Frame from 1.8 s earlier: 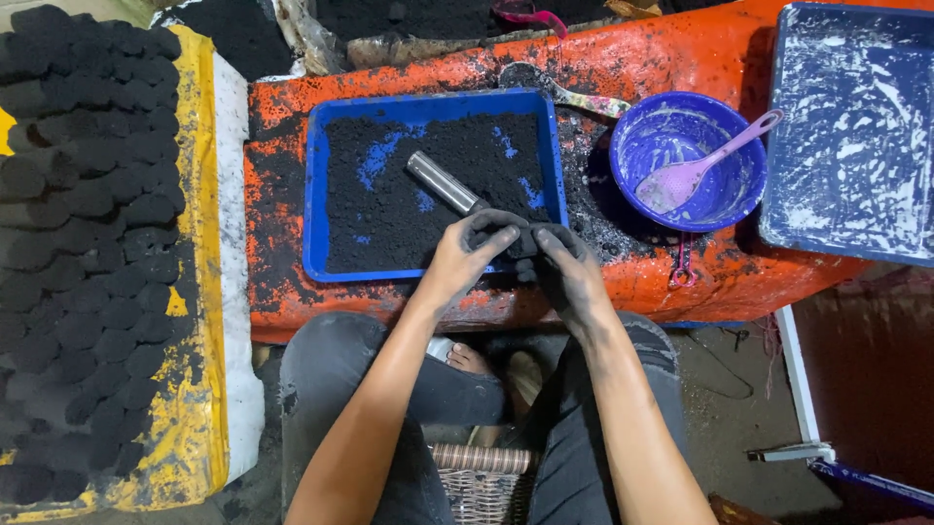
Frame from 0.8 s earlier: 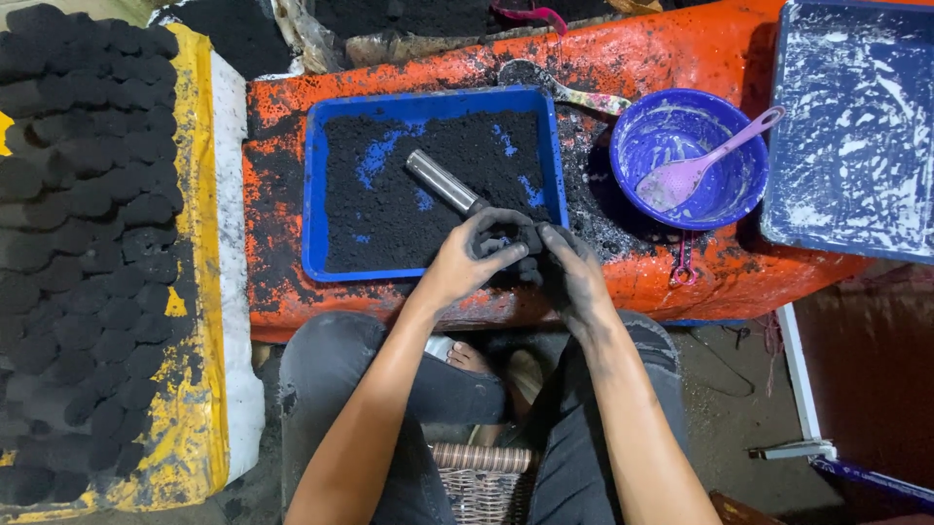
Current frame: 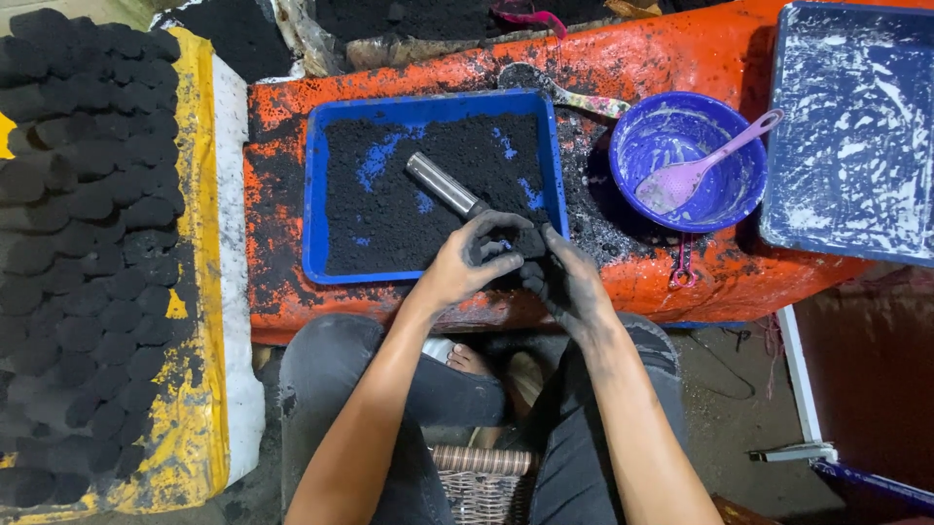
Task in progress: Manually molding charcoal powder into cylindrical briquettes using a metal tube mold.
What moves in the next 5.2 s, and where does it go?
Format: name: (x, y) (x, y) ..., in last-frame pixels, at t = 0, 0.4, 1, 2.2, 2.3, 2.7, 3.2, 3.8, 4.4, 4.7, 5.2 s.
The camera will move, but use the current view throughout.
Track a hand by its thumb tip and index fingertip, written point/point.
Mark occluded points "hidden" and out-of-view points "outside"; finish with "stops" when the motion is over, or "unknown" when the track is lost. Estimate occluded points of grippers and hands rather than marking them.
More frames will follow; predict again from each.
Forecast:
black cylindrical charcoal briquette: (528, 244) (528, 245) (513, 252) outside outside outside outside outside outside outside outside
left hand: (523, 263)/(523, 221) (524, 259)/(522, 222) (526, 272)/(518, 221) outside outside outside outside outside outside outside outside
right hand: (546, 230)/(533, 233) (541, 233)/(532, 231) (527, 241)/(525, 238) (520, 254)/(517, 247) (520, 256)/(516, 247) (519, 257)/(515, 253) (516, 256)/(516, 256) stops

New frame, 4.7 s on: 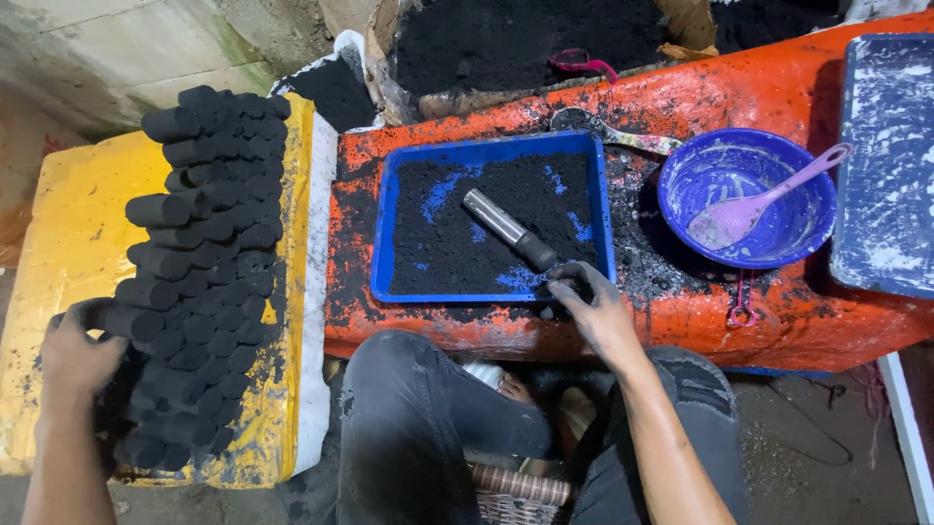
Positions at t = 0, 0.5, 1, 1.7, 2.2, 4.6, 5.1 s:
shiny metal tube mold: (495, 216) (495, 216) (495, 216) (468, 220) (456, 217) (441, 191) (441, 191)
black plunger rod: (537, 254) (537, 254) (537, 254) (520, 241) (520, 234) hidden (520, 224)
left hand: (116, 336)/(100, 308) (113, 323)/(73, 298) unknown
right hand: (550, 285)/(550, 283) (550, 281)/(551, 279) (536, 270)/(549, 232) (510, 251)/(521, 247) (537, 248)/(549, 266) (548, 240)/(543, 198) (579, 188)/(565, 174)

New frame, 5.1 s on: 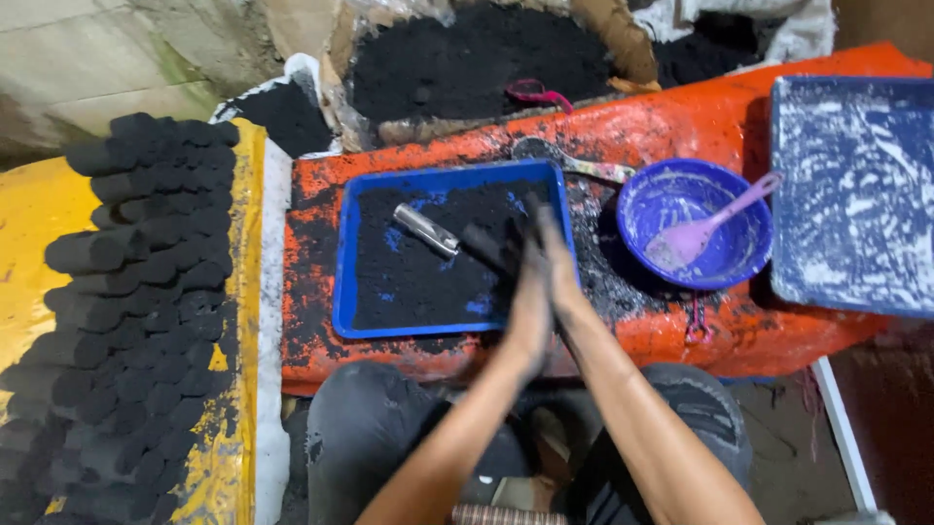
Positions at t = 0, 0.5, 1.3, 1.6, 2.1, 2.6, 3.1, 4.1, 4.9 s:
left hand: (545, 257)/(536, 232) (442, 152)/(434, 139) (426, 197)/(456, 173) (501, 250)/(514, 216) (495, 281)/(502, 260) (433, 271)/(441, 262) (445, 273)/(450, 265) (449, 275)/(458, 267) (450, 274)/(458, 267)
right hand: (547, 219)/(531, 205) (528, 234)/(531, 229) (474, 284)/(459, 230) (491, 255)/(488, 248) (530, 255)/(536, 219) (693, 337)/(715, 312) (486, 413)/(483, 413) stops

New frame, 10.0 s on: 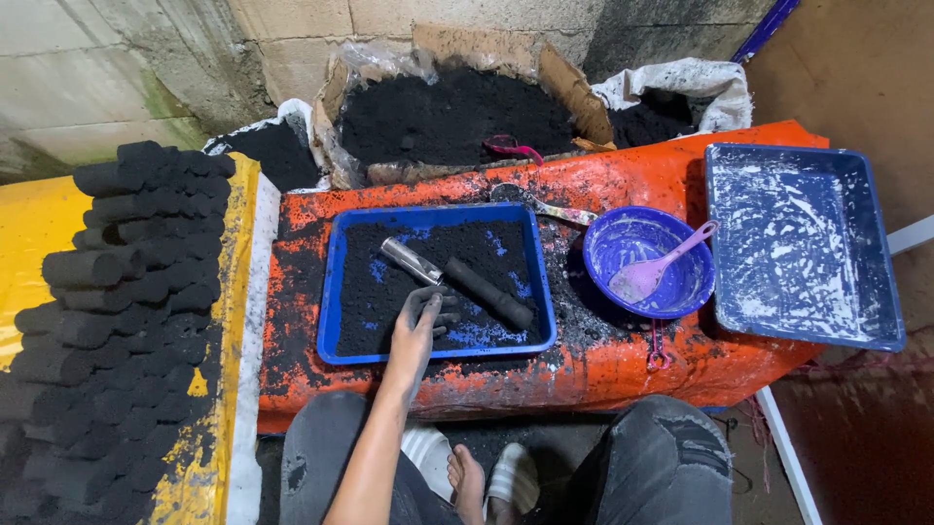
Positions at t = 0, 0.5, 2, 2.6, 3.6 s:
left hand: (437, 298)/(444, 293) (437, 299)/(443, 294) (430, 299)/(428, 271) (441, 339)/(431, 278) (466, 310)/(465, 292)
right hand: (461, 447)/(456, 447) (462, 447)/(457, 450) (432, 366)/(437, 318) (447, 381)/(460, 325) (569, 318)/(547, 310)

